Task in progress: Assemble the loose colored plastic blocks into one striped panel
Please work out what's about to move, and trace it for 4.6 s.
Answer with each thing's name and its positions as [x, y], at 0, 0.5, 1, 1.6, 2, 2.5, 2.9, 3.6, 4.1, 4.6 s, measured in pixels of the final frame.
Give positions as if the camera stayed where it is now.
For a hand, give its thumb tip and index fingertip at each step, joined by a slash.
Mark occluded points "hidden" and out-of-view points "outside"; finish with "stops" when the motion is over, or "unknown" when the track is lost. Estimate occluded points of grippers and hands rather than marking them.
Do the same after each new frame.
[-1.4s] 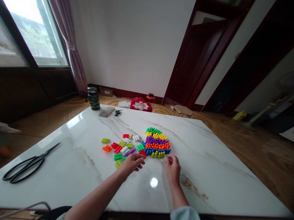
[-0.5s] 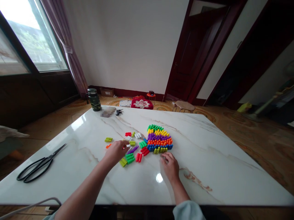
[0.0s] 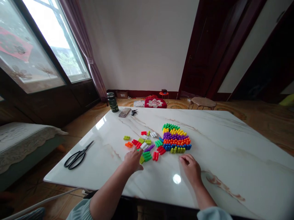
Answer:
lime green plastic block: [148, 142] [148, 142] [148, 142] [148, 142] [149, 143] [153, 143] [160, 155] [170, 161] [194, 155] [192, 153]
lime green plastic block: [141, 141] [141, 141] hidden hidden hidden [153, 147] [160, 161] [165, 156] [153, 146] [158, 151]
left hand: [142, 170]/[143, 151] [147, 157]/[150, 152] [144, 143]/[145, 139] [151, 143]/[150, 139] [149, 144]/[150, 140] [150, 138]/[154, 141] [154, 150]/[160, 154] [167, 155]/[165, 157] [153, 143]/[152, 143] [159, 147]/[157, 147]
right hand: [182, 158]/[181, 159] [182, 157]/[180, 159] [182, 157]/[180, 158] [183, 157]/[180, 159] [183, 157]/[180, 159] [183, 157]/[180, 159] [177, 155]/[174, 155] [166, 160]/[166, 160] [196, 157]/[193, 154] [193, 156]/[193, 150]

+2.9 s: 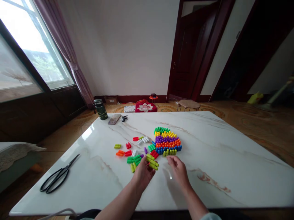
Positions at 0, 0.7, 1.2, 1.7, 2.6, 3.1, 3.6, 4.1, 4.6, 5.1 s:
lime green plastic block: [152, 159] [162, 165] [184, 155] [182, 153] [179, 151] stops
lime green plastic block: [153, 166] [157, 160] [145, 152] [150, 156] [159, 163] [167, 173] [184, 161] [178, 158] [171, 157] [169, 156]
left hand: [147, 155]/[153, 158] [159, 159]/[158, 161] [144, 148]/[144, 148] [151, 152]/[149, 152] [161, 165]/[157, 161] [164, 172]/[163, 167] [154, 157]/[150, 150] [161, 165]/[159, 159] [162, 167]/[161, 163] [162, 168]/[161, 163]
right hand: [169, 157]/[167, 158] [158, 164]/[158, 164] [187, 157]/[183, 154] [183, 156]/[183, 150] [162, 168]/[162, 163] [168, 175]/[167, 174] [184, 163]/[185, 159] [182, 158]/[177, 156] [176, 159]/[175, 158] [169, 160]/[170, 155]

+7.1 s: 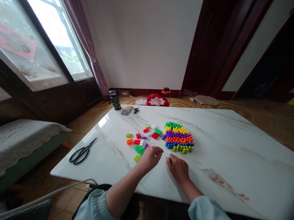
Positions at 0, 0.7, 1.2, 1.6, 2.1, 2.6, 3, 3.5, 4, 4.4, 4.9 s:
green plastic block: [142, 152] [142, 152] [142, 152] [142, 152] [142, 152] [142, 152] [147, 151] [172, 156] [189, 127] [176, 120] [177, 122]
green plastic block: [137, 149] [137, 149] [137, 149] [139, 146] [141, 143] [135, 147] [147, 152] [166, 161] [157, 151] stops
left hand: [160, 154]/[165, 153] [151, 130]/[156, 126] [141, 134]/[143, 133] [147, 156]/[142, 145] [141, 145]/[142, 144] [142, 142]/[139, 144] [147, 154]/[147, 149] [171, 152]/[170, 158] [163, 147]/[164, 150] stops
right hand: [169, 158]/[170, 162] [169, 158]/[169, 160] [169, 158]/[169, 161] [169, 158]/[169, 160] [169, 158]/[168, 160] [169, 158]/[169, 160] [169, 157]/[169, 160] [172, 158]/[169, 151] [189, 128]/[189, 127] [179, 120]/[177, 119] [178, 123]/[176, 123]

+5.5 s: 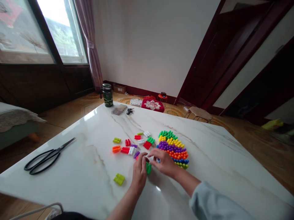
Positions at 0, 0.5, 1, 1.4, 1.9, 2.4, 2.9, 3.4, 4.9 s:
green plastic block: [148, 167] [160, 152] [180, 136] [179, 137] [178, 136] [177, 134] [177, 134] [174, 135] hidden
left hand: [145, 157]/[148, 155] [146, 158]/[149, 157] [149, 158]/[151, 158] [150, 158]/[152, 158] [149, 158]/[152, 158] [150, 158]/[153, 158] [150, 158]/[153, 159] [150, 158]/[153, 159] outside/[159, 200]
right hand: [153, 159]/[149, 155] [164, 153]/[161, 150] [179, 132]/[180, 133] [178, 136]/[181, 134] [179, 139]/[180, 136] [177, 135]/[177, 133] [178, 135]/[177, 133] [176, 133]/[173, 133] [158, 179]/[157, 177]

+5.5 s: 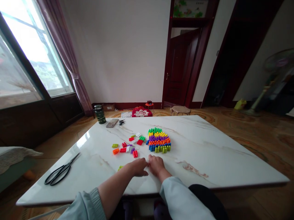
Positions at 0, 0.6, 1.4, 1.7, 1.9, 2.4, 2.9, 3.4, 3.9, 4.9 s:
orange plastic block: [150, 144] [150, 144] [154, 143] [158, 140] [170, 140] [170, 143] [170, 142] stops
blue plastic block: [150, 148] [150, 148] [150, 148] [150, 148] [150, 148] [150, 148] [150, 148] [151, 148] [162, 137] [173, 144]
left hand: [147, 176]/[149, 169] [149, 170]/[149, 169] [153, 167]/[154, 162] [153, 166]/[153, 160] [152, 165]/[153, 159] [153, 161]/[154, 155] [153, 162]/[154, 156] stops
right hand: [149, 163]/[150, 159] [148, 167]/[148, 161] [155, 147]/[154, 146] [159, 141]/[158, 142] [169, 141]/[168, 141] [171, 145]/[169, 143] [163, 142]/[162, 141] [154, 149]/[152, 147] [164, 138]/[163, 137] [174, 145]/[173, 143]

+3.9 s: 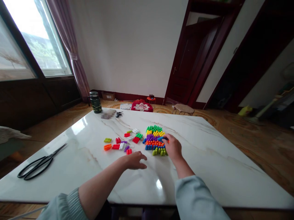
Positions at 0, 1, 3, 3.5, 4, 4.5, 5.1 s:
lime green plastic block: [108, 140] [108, 140] [108, 140] [112, 138] [115, 137] [139, 154] [157, 143]
blue plastic block: [162, 139] [172, 147] stops
left hand: [146, 168]/[148, 161] [147, 169]/[149, 162] [144, 165]/[147, 158] [111, 144]/[113, 137] [117, 139]/[117, 136] [141, 161]/[146, 152] [142, 155]/[146, 143]
right hand: [164, 140]/[163, 139] [173, 148]/[172, 146] unknown

